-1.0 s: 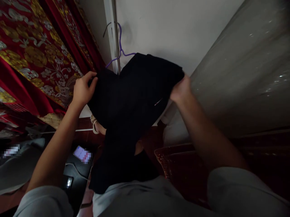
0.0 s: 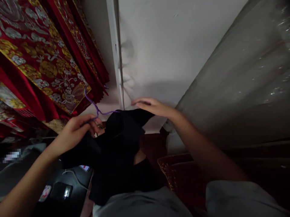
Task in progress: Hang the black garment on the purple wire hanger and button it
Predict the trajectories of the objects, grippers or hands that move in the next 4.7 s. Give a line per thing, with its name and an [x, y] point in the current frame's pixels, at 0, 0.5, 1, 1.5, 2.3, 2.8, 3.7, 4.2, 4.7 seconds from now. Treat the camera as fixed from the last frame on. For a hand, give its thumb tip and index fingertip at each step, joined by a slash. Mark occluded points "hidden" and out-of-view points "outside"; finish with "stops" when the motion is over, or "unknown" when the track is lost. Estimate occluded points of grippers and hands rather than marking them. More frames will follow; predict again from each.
black garment: [116, 148] [124, 118] [134, 114] [126, 117] [127, 121] [121, 122] [124, 127] [125, 129] [121, 141]
purple wire hanger: [99, 114] [109, 55] [113, 63] [117, 71] stops
left hand: [95, 124]/[102, 125] [97, 96]/[98, 86] [131, 126]/[128, 128] [126, 131]/[122, 127] [127, 133]/[127, 132] [127, 135]/[127, 135] [116, 72]/[117, 79] [89, 108]/[90, 110] [116, 102]/[117, 104]
right hand: [136, 105]/[134, 104] [166, 51]/[159, 56] unknown

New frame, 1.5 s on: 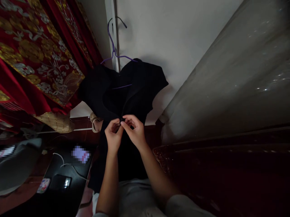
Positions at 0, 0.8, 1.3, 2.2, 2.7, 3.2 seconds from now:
black garment: [123, 110] [124, 113] [119, 114] [122, 119] [122, 122] [119, 134]
left hand: [124, 124]/[119, 120] [125, 126]/[124, 125] [125, 128]/[125, 128] [113, 58]/[113, 67] [85, 101]/[86, 103] [114, 92]/[114, 95]
right hand: [122, 122]/[123, 119] [128, 122]/[127, 123] [126, 98]/[123, 101] [120, 77]/[115, 75] [124, 106]/[122, 108] [105, 118]/[102, 107]

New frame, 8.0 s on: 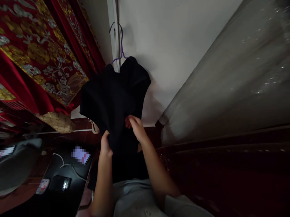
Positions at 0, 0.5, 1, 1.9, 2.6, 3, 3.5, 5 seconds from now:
black garment: [118, 115] [118, 114] [119, 114] [124, 115] [125, 119] [123, 120] [122, 123] [120, 123]
purple wire hanger: [122, 57] [122, 57] [122, 57] [122, 57] [122, 57] [122, 57] [122, 57] [130, 57]
right hand: [129, 114]/[126, 122] [127, 119]/[128, 119] [134, 121]/[134, 123] [135, 122]/[134, 126] [127, 75]/[128, 78] [125, 82]/[124, 84] [122, 105]/[122, 108] [134, 89]/[142, 87]

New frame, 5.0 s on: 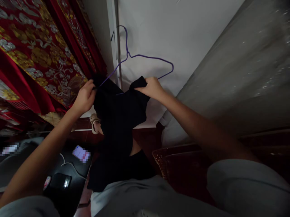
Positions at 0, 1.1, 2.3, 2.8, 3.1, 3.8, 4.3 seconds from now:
black garment: [119, 124] [124, 114] [112, 117] [128, 115] [129, 110] [122, 112] [121, 111]
purple wire hanger: [129, 59] [119, 59] [97, 66] [119, 56] [114, 60] stops
left hand: [98, 89]/[97, 93] [100, 69]/[98, 76] [82, 74]/[81, 67] [121, 113]/[121, 108] [125, 118]/[122, 123] [119, 123]/[113, 117] [124, 124]/[124, 122]
right hand: [133, 90]/[141, 89] [159, 65]/[150, 79] [150, 53]/[148, 67] [181, 57]/[172, 68] [164, 92]/[169, 92] [128, 121]/[127, 121] [126, 122]/[125, 122]

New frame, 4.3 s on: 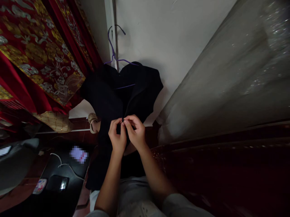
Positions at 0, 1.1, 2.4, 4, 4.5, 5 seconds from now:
black garment: [120, 110] [120, 116] [118, 131] [122, 115] [126, 103] [122, 108]
left hand: [122, 123]/[123, 121] [121, 69]/[118, 74] [116, 102]/[119, 110] [99, 75]/[102, 74] [93, 79]/[95, 76] [91, 86]/[90, 84]
right hand: [125, 121]/[124, 121] [119, 70]/[117, 73] [114, 113]/[118, 112] [155, 71]/[154, 67] unknown

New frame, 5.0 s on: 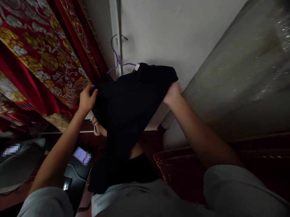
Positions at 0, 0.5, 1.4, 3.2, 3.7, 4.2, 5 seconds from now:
black garment: [126, 112] [128, 107] [119, 133] [126, 119] [123, 121] [126, 120] [119, 118]
purple wire hanger: [119, 64] [114, 58] [103, 91] [120, 62] stops
left hand: [97, 90]/[96, 87] [102, 70]/[102, 74] [99, 94]/[103, 95] [99, 116]/[93, 108] [104, 97]/[104, 98] [114, 107]/[114, 109] [122, 131]/[122, 122]

